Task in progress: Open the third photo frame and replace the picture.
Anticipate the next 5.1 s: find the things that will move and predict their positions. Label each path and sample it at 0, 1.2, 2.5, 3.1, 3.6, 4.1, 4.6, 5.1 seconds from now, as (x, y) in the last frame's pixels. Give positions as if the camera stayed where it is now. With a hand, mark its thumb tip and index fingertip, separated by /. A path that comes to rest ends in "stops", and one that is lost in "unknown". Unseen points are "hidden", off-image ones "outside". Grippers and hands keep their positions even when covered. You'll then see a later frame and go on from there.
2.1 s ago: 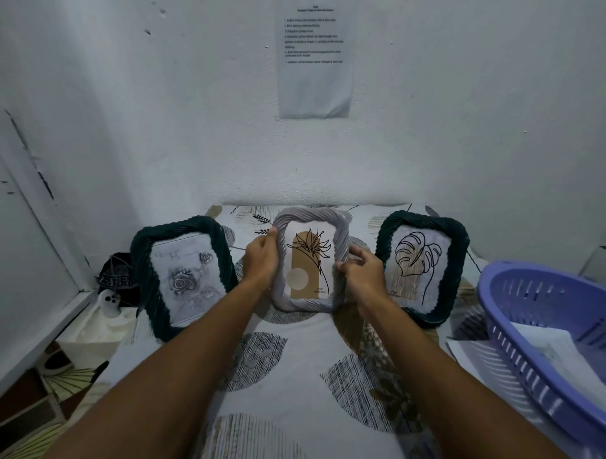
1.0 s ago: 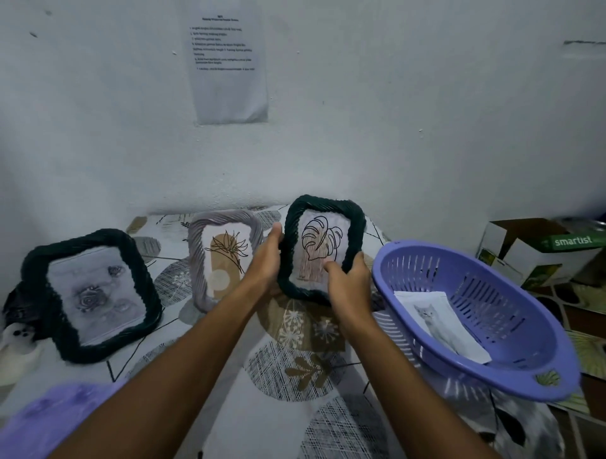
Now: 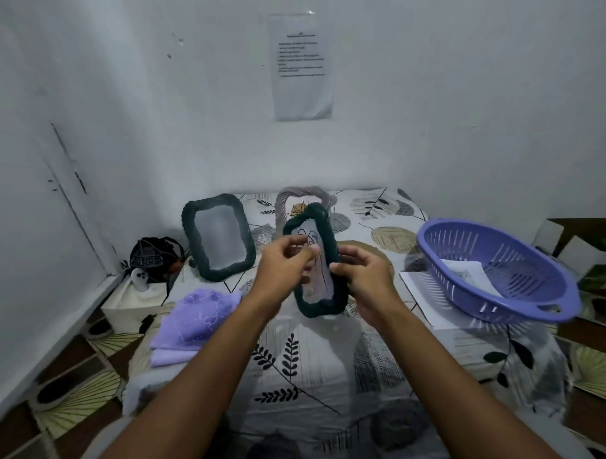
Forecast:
dark green woven photo frame: (315, 260) (314, 312) (311, 323) (312, 323) (310, 316) stops
left hand: (314, 247)/(310, 239) (276, 297)/(282, 294) (291, 282)/(281, 287) (283, 284)/(280, 284) (277, 313)/(267, 305) (287, 339)/(271, 322) (287, 341)/(271, 323) (281, 341)/(272, 326)
right hand: (333, 270)/(329, 252) (342, 285)/(346, 290) (321, 280)/(327, 283) (329, 283)/(329, 281) (333, 314)/(343, 313) (332, 339)/(345, 318) (333, 339)/(344, 322) (338, 336)/(345, 323)

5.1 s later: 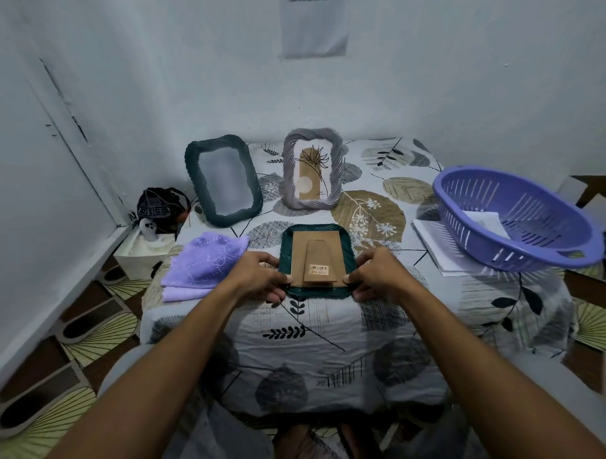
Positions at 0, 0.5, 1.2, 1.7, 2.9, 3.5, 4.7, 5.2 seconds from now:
dark green woven photo frame: (317, 260) (317, 261) (318, 261) (304, 263) (302, 264) (303, 264) (302, 256) (300, 258)
brown cardboard frame backing: (317, 257) (317, 258) (318, 259) (304, 261) (304, 259) (302, 258) (365, 251) (366, 258)
left hand: (289, 282)/(280, 268) (288, 283)/(282, 269) (284, 227)/(283, 234) (268, 214)/(268, 227) (270, 224)/(275, 231) (277, 250)/(279, 242) (341, 301)/(337, 238) (334, 301)/(337, 248)
right hand: (346, 279)/(354, 267) (352, 281)/(355, 264) (351, 241)/(352, 247) (334, 244)/(337, 251) (311, 250)/(306, 242) (316, 245)/(317, 245) (387, 246)/(379, 233) (387, 253)/(382, 241)

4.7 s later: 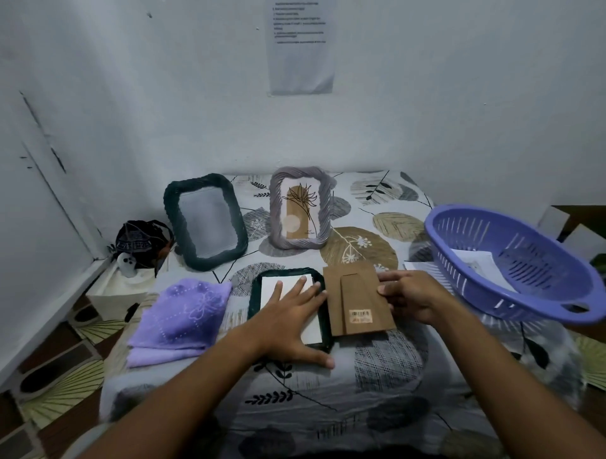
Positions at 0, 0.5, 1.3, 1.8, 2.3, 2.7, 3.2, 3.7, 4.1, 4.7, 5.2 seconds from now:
brown cardboard frame backing: (358, 298) (359, 305) (355, 316) stops
monstera leaf art print: (289, 305) (289, 305) (289, 305) (285, 308) (290, 306) (306, 292) (390, 265) (430, 284) (445, 287) (447, 302) (447, 302)
purple plastic basket: (513, 263) (513, 263) (513, 263) (513, 263) (513, 263) (513, 263) (523, 261) (520, 261) (514, 262) (500, 267) (495, 270)
left hand: (333, 362)/(327, 286) (326, 361)/(328, 297) (286, 338)/(278, 282) (280, 351)/(275, 294) (280, 352)/(277, 293) (281, 284)/(271, 261) (362, 259)/(358, 245) (408, 277)/(408, 265) (430, 281)/(424, 267) (452, 246)/(430, 240) (451, 248)/(431, 238)
right hand: (381, 294)/(372, 279) (382, 301)/(375, 287) (331, 295)/(323, 291) (311, 298)/(313, 288) (306, 300)/(314, 297) (325, 286)/(332, 283) (434, 245)/(437, 239) (454, 258)/(451, 256) (453, 260)/(450, 257) (491, 272)/(505, 267) (499, 282)/(509, 279)

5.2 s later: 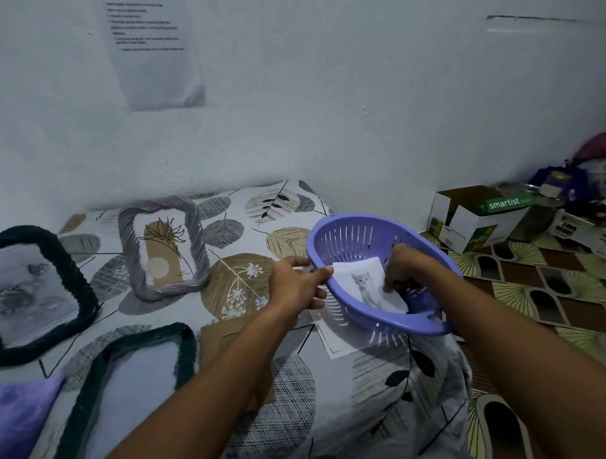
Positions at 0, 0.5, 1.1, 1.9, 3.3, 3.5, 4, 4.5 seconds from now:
grayscale sketch print: (369, 285) (372, 263) (291, 276) (126, 375) (134, 401) stops
left hand: (328, 268)/(310, 260) (330, 247)/(327, 239) (272, 248)/(276, 248) (99, 412)/(114, 351) (98, 455)/(124, 373) (100, 456)/(126, 375) (93, 458)/(126, 365) (94, 457)/(124, 365)
right hand: (385, 290)/(394, 284) (374, 253)/(374, 256) (287, 242)/(280, 257) (148, 373)/(139, 359) (146, 432)/(154, 364) (150, 429)/(155, 364) (154, 429)/(152, 362) (157, 439)/(153, 362)

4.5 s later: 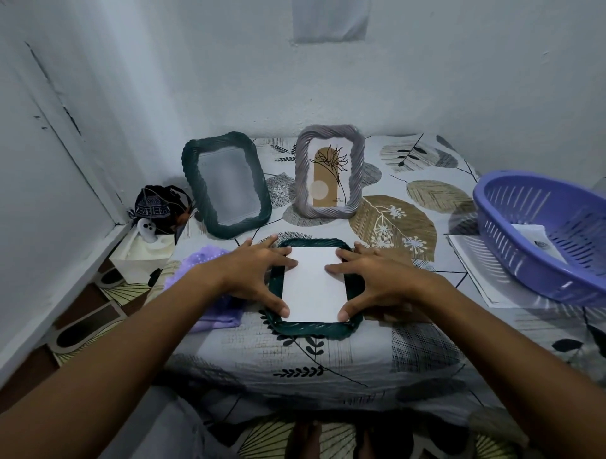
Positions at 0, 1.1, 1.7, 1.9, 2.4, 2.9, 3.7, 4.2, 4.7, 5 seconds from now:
brown cardboard frame backing: (391, 309) (391, 309) (391, 309) (391, 309) (391, 309) (391, 309) (410, 282) (399, 256) (330, 269) (320, 272)
grayscale sketch print: (315, 284) (321, 288) (318, 287) (318, 286) (319, 285) (321, 286) (318, 306) stops
left hand: (289, 313)/(298, 259) (293, 341)/(302, 264) (298, 316)/(301, 268) (296, 314)/(301, 267) (297, 316)/(301, 267) (322, 302)/(321, 249) (421, 250)/(390, 233) (323, 284)/(318, 249) (298, 311)/(300, 268) (295, 308)/(304, 271)
right hand: (336, 316)/(323, 262) (343, 332)/(332, 270) (334, 315)/(330, 272) (335, 314)/(330, 273) (335, 311)/(332, 272) (348, 271)/(349, 249) (435, 278)/(433, 256) (422, 259)/(420, 233) (355, 272)/(350, 246) (343, 277)/(335, 258)

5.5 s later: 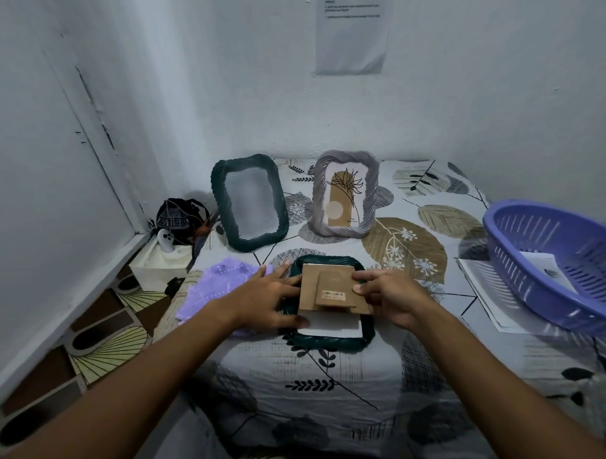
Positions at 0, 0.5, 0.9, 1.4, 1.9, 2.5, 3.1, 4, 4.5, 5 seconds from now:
dark green woven photo frame: (329, 304) (330, 303) (329, 303) (329, 302) (330, 302) (329, 303) (328, 302) (328, 302) (342, 308) (341, 312)
brown cardboard frame backing: (332, 289) (332, 289) (331, 290) (330, 296) (329, 297) (329, 298) (328, 298) (328, 299) (341, 306) (340, 309)
left hand: (308, 321)/(318, 289) (309, 322)/(315, 277) (307, 323)/(309, 283) (306, 332)/(310, 288) (309, 321)/(308, 290) (300, 293)/(302, 281) (295, 288)/(302, 277) (294, 265)/(294, 258) (301, 271)/(305, 267) (308, 269)/(314, 262)
right hand: (355, 295)/(347, 278) (354, 296)/(347, 279) (353, 297)/(348, 280) (348, 297)/(345, 284) (349, 301)/(346, 291) (349, 301)/(348, 291) (361, 299)/(353, 287) (364, 288)/(365, 289) (380, 280)/(379, 279) (369, 273)/(361, 263)

